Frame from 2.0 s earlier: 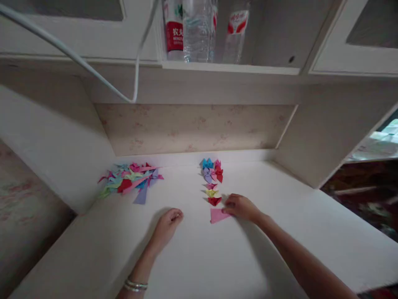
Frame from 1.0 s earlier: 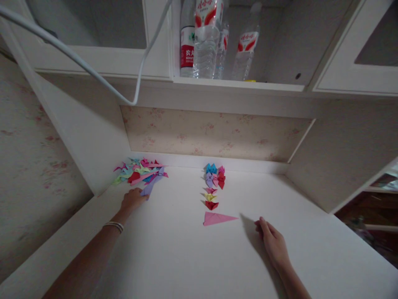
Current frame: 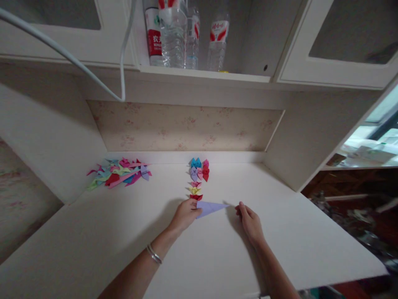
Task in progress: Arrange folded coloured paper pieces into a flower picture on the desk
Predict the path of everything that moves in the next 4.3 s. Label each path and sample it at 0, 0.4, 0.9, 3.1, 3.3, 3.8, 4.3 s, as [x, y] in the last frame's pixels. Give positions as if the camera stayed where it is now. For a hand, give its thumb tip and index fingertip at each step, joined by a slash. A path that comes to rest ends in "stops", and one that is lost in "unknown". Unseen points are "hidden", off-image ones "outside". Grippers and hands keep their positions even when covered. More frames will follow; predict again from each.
purple folded paper cone: [208, 208] [212, 209] [211, 210] [190, 206] stops
pink folded paper cone: [123, 179] [123, 179] [123, 179] [140, 179] [137, 191] [142, 187] [174, 210]
left hand: [202, 210]/[202, 206] [202, 211]/[199, 207] [198, 207]/[195, 209] [158, 209]/[163, 207] [158, 206]/[161, 208] [160, 207]/[154, 212] [160, 206]/[156, 212]
right hand: [240, 203]/[235, 210] [239, 204]/[234, 212] [240, 204]/[235, 213] [140, 188]/[136, 182] [151, 190]/[146, 190] [152, 191]/[155, 189] [185, 209]/[182, 214]

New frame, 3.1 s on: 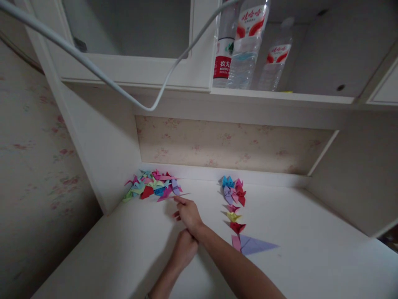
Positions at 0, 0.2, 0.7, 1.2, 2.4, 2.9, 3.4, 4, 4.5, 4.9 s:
pink folded paper cone: [176, 196] [174, 210] [176, 205] [220, 242] [260, 246] stops
left hand: [199, 236]/[203, 235] [199, 233]/[201, 235] [201, 235]/[195, 240] [205, 235]/[199, 241] [205, 236]/[198, 244] stops
right hand: [178, 207]/[173, 199] [190, 211]/[183, 210] [187, 212]/[189, 209] [236, 245]/[233, 250] [277, 244]/[270, 237] [244, 289]/[236, 287] [239, 278]/[232, 274] [239, 278]/[233, 277] stops

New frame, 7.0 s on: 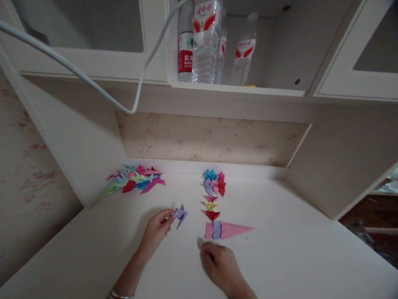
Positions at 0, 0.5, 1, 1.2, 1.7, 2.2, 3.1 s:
purple paper crane: [180, 215] [185, 224] [183, 247] [186, 248] [189, 243] [190, 241] [221, 188]
left hand: [175, 216]/[175, 213] [177, 225]/[180, 221] [181, 236]/[184, 235] [183, 235]/[187, 231] [184, 233]/[186, 230] [182, 226]/[184, 227] [222, 182]/[223, 183]
right hand: [208, 252]/[202, 256] [204, 248]/[201, 251] [186, 237]/[181, 240] [187, 241]/[185, 245] [192, 234]/[191, 244] [194, 233]/[193, 245] [187, 252]/[182, 254]

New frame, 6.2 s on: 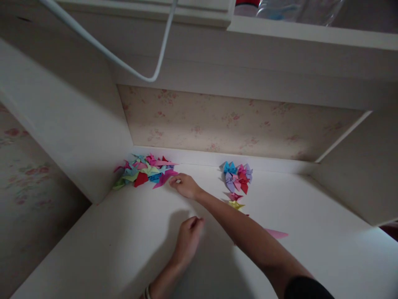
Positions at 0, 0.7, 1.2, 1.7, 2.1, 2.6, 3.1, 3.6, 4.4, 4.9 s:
light green paper crane: [151, 170] [146, 167] [167, 177] [264, 181] [257, 186] stops
right hand: [172, 183]/[170, 184] [145, 169]/[145, 168] [170, 174]/[169, 175] [269, 183]/[265, 181] [261, 185]/[257, 184] [268, 184]/[265, 180] [262, 215]/[261, 232] [213, 244]/[224, 262] [210, 251]/[225, 269] [208, 253]/[219, 274]

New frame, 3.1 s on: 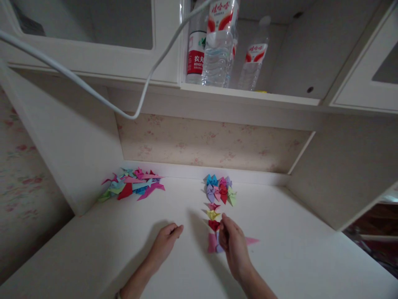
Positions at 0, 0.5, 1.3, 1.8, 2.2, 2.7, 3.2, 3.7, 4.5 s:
left hand: [183, 225]/[176, 237] [185, 225]/[178, 237] [185, 226]/[178, 237] [186, 227]/[178, 238] [185, 227]/[177, 237] [186, 228]/[178, 240] [173, 219]/[169, 231] [152, 191]/[150, 190] [157, 186]/[155, 182]
right hand: [224, 215]/[224, 231] [184, 246]/[193, 263] [181, 252]/[192, 269] [180, 255]/[188, 274] [180, 256]/[189, 274] [180, 258]/[190, 274] [180, 256]/[190, 272] [182, 252]/[193, 268] [183, 248]/[193, 267]

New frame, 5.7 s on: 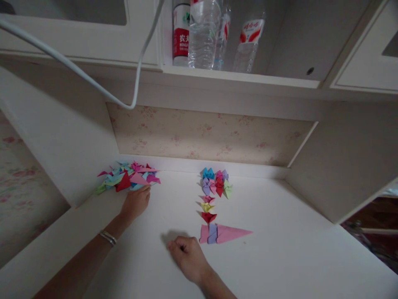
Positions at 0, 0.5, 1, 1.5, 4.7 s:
light blue folded paper cone: [137, 188] [154, 195] [175, 218] [188, 223] [244, 236]
left hand: [149, 193]/[153, 190] [153, 190]/[155, 189] [171, 218]/[169, 206] [182, 233]/[184, 218] [216, 214]/[217, 209]
right hand: [170, 242]/[177, 261] [170, 242]/[178, 261] [184, 224]/[180, 235] [183, 227]/[177, 225] unknown

